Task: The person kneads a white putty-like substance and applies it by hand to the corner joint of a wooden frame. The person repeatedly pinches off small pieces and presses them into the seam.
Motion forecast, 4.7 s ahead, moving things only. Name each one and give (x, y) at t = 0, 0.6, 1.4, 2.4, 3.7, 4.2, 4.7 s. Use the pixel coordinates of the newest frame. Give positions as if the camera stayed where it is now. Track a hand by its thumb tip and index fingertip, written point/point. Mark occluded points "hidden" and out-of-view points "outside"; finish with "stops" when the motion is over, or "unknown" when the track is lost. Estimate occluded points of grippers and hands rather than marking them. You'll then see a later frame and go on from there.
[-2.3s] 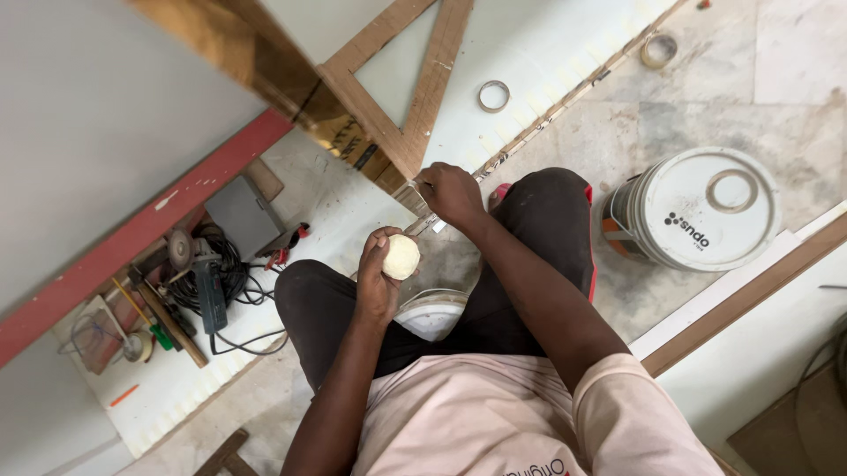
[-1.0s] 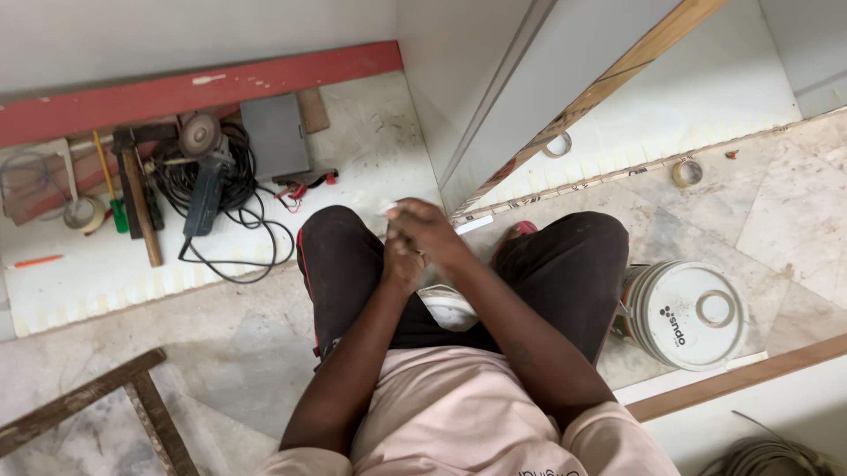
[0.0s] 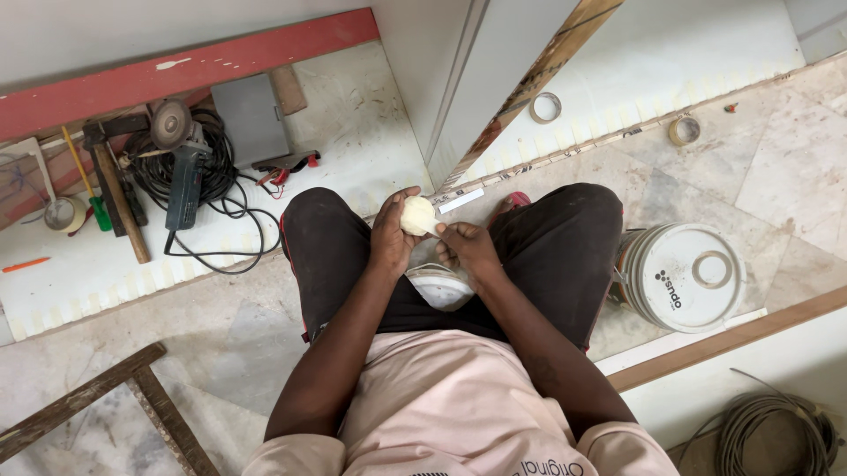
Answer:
cream-white ball of wadded tape: (418, 216) (412, 226) (404, 246) (453, 225) (453, 225) (449, 224) (446, 218)
left hand: (396, 194)/(416, 190) (400, 201)/(416, 201) (401, 209)/(413, 228) (451, 208)/(457, 203) (453, 210)/(455, 202) (447, 210)/(450, 201) (443, 202)/(449, 194)
right hand: (439, 226)/(440, 239) (421, 236)/(427, 216) (484, 173)/(478, 168) (444, 155)/(433, 150) (437, 163)/(427, 151) (438, 154)/(438, 153) (458, 155)/(457, 157)

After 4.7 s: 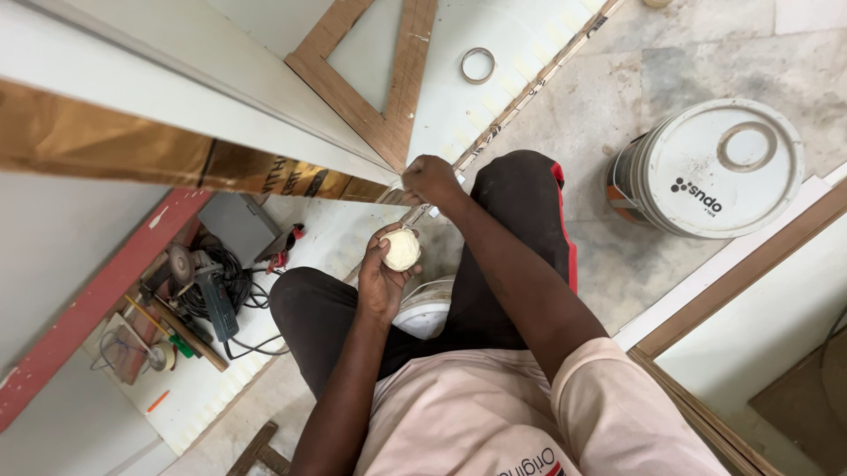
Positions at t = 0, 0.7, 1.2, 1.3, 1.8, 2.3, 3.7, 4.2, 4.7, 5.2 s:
cream-white ball of wadded tape: (400, 250) (403, 256) (420, 253) (425, 254) (410, 251) (393, 247) (388, 267) (387, 276) (408, 270) (416, 273)
strip of masking tape: (392, 189) (403, 185) (395, 192) (387, 200) (338, 242) (382, 237) hidden hidden hidden hidden
left hand: (384, 241)/(397, 225) (388, 249)/(398, 239) (407, 240)/(416, 238) (411, 241)/(420, 236) (378, 238)/(404, 230) (345, 247)/(389, 222) (371, 248)/(388, 244) (367, 251)/(387, 253) (394, 252)/(406, 248) (403, 255)/(416, 251)
right hand: (406, 176)/(409, 176) (416, 180)/(414, 175) (410, 213)/(407, 201) (394, 225)/(394, 201) (343, 246)/(349, 238) (400, 229)/(403, 240) (383, 283)/(384, 243) (386, 278)/(382, 246) (411, 157)/(396, 156) (393, 187)/(389, 190)

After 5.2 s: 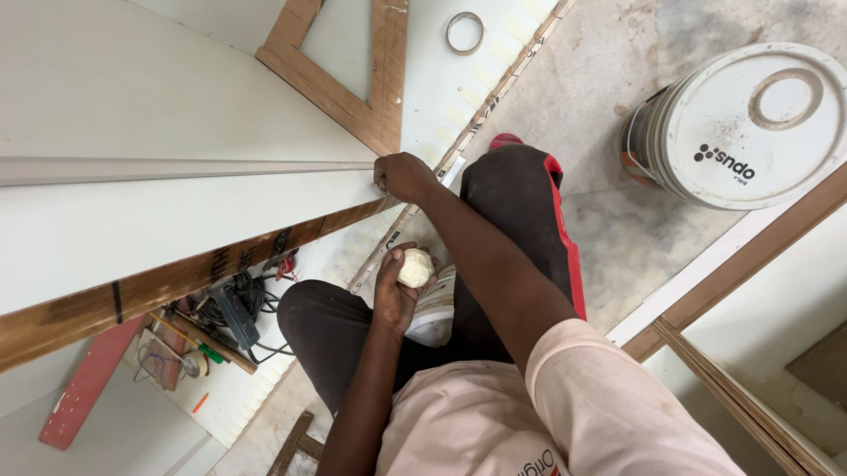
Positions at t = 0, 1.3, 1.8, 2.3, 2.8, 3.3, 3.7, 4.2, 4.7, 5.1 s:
cream-white ball of wadded tape: (414, 267) (407, 270) (402, 265) (419, 258) (396, 245) (370, 252) (372, 248) (377, 253) (386, 263) (399, 279)
strip of masking tape: hidden hidden (401, 194) (375, 199) (291, 278) (354, 239) (391, 248) hidden hidden hidden
left hand: (398, 251)/(413, 244) (391, 255)/(403, 248) (386, 249)/(394, 245) (408, 238)/(416, 235) (358, 242)/(381, 222) (326, 250)/(366, 225) (352, 243)/(360, 226) (353, 245)/(367, 231) (360, 247)/(372, 241) (383, 247)/(403, 256)
right hand: (384, 180)/(381, 183) (398, 177)/(399, 178) (415, 184)/(419, 178) (376, 217)/(380, 211) (303, 281)/(311, 275) (376, 240)/(380, 249) (392, 249)/(406, 253) (387, 267)/(399, 242) (384, 291)/(376, 246) (403, 243)/(405, 240)

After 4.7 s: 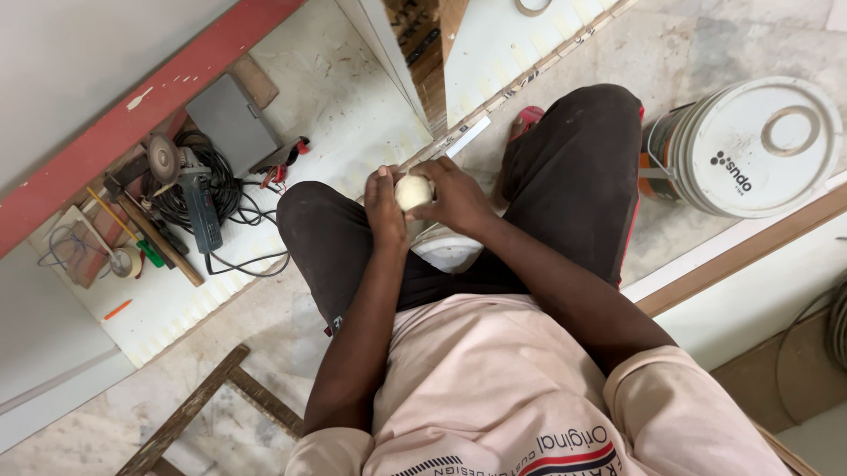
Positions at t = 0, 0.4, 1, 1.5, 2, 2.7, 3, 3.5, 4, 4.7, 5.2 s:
cream-white ball of wadded tape: (413, 193) (425, 213) (441, 185) (450, 161) (451, 155) (456, 154) (454, 155) (445, 160) (463, 173) (458, 176) (458, 194)
strip of masking tape: hidden hidden hidden hidden hidden hidden hidden (472, 105) (476, 106) (482, 107) (448, 127)
left hand: (384, 171)/(395, 169) (419, 174)/(432, 190) (440, 165)/(441, 165) (443, 142)/(447, 135) (445, 135)/(449, 128) (448, 135)/(453, 127) (445, 136)/(448, 127) (438, 143)/(440, 134) (459, 155)/(461, 147) (452, 159)/(454, 150) (450, 173)/(450, 174)
right hand: (411, 219)/(413, 170) (441, 175)/(441, 173) (456, 85)/(443, 75) (449, 107)/(436, 98) (445, 98)/(443, 96) (454, 103)/(453, 102) (465, 106)/(464, 107) (493, 110)/(494, 103) (483, 107)/(487, 109) (498, 110)/(500, 113) (451, 155)/(456, 134)

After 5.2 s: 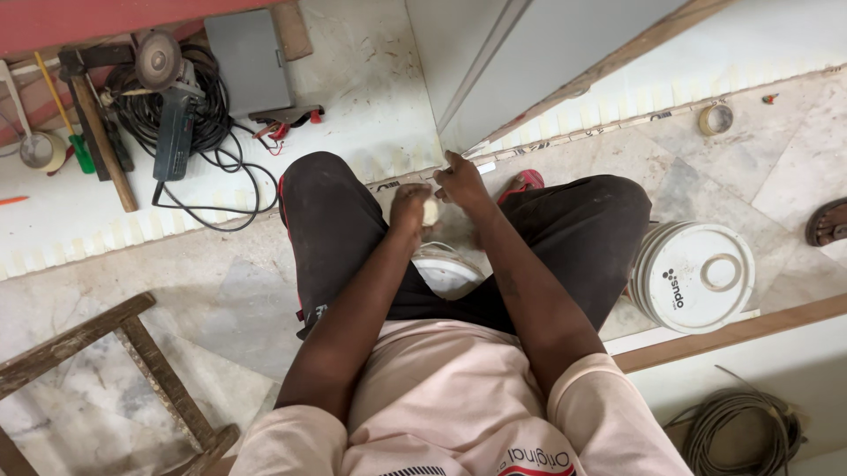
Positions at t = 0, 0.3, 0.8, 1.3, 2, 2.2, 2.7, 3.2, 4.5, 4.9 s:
cream-white ball of wadded tape: (427, 210) (427, 209) (418, 178) (432, 177) (423, 175) (424, 178) (420, 183) (424, 192) (446, 215) (445, 223)
strip of masking tape: (442, 148) (424, 152) (416, 143) (433, 159) (436, 193) (433, 200) hidden hidden hidden hidden
left hand: (429, 189)/(426, 190) (425, 188)/(428, 187) (372, 154)/(417, 154) (404, 149)/(432, 149) (412, 154)/(419, 148) (413, 157)/(419, 150) (410, 158)/(419, 159) (410, 169)/(418, 156) (455, 206)/(447, 197) (452, 213)/(449, 205)
right hand: (437, 173)/(445, 157) (419, 166)/(428, 155) (433, 147)/(429, 156) (454, 165)/(454, 180) (442, 194)/(447, 210) (436, 198)/(438, 211) (426, 206)/(437, 198) (426, 208)/(442, 174) (489, 135)/(480, 126) (449, 138)/(444, 128)

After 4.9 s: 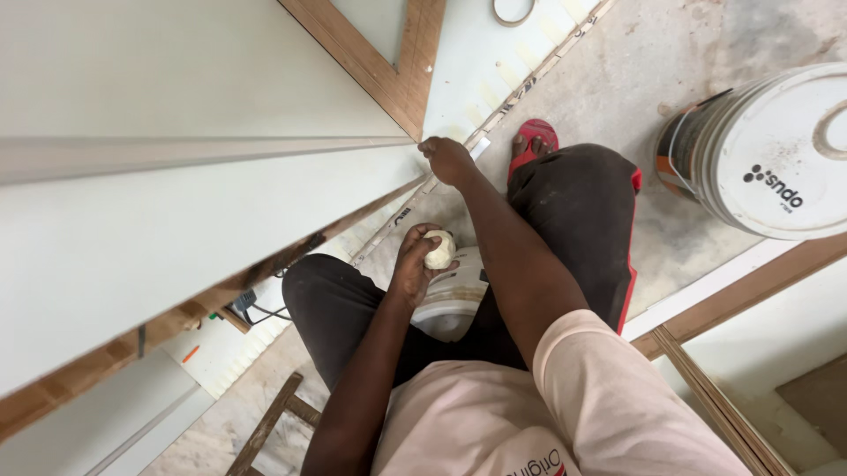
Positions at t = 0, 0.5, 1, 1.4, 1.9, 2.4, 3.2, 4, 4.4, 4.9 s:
cream-white ball of wadded tape: (438, 249) (442, 246) (446, 244) (441, 240) (439, 242) (436, 242) hidden hidden hidden (383, 201)
strip of masking tape: hidden hidden hidden hidden (436, 165) (438, 166) (392, 190) (369, 197) (295, 209) (373, 187)
left hand: (436, 238)/(438, 227) (438, 236)/(442, 226) (443, 234)/(446, 223) (438, 229)/(440, 219) (434, 230)/(436, 220) (433, 229)/(432, 224) (427, 222)/(428, 214) (425, 207)/(417, 204) (393, 193)/(405, 186) (334, 203)/(380, 174)
right hand: (430, 153)/(422, 146) (434, 165)/(424, 165) (436, 163)/(432, 162) (450, 164)/(446, 143) (439, 174)/(440, 159) (454, 168)/(453, 169) (395, 189)/(406, 191) (368, 186)/(373, 189) (313, 219)/(327, 224) (399, 188)/(408, 201)

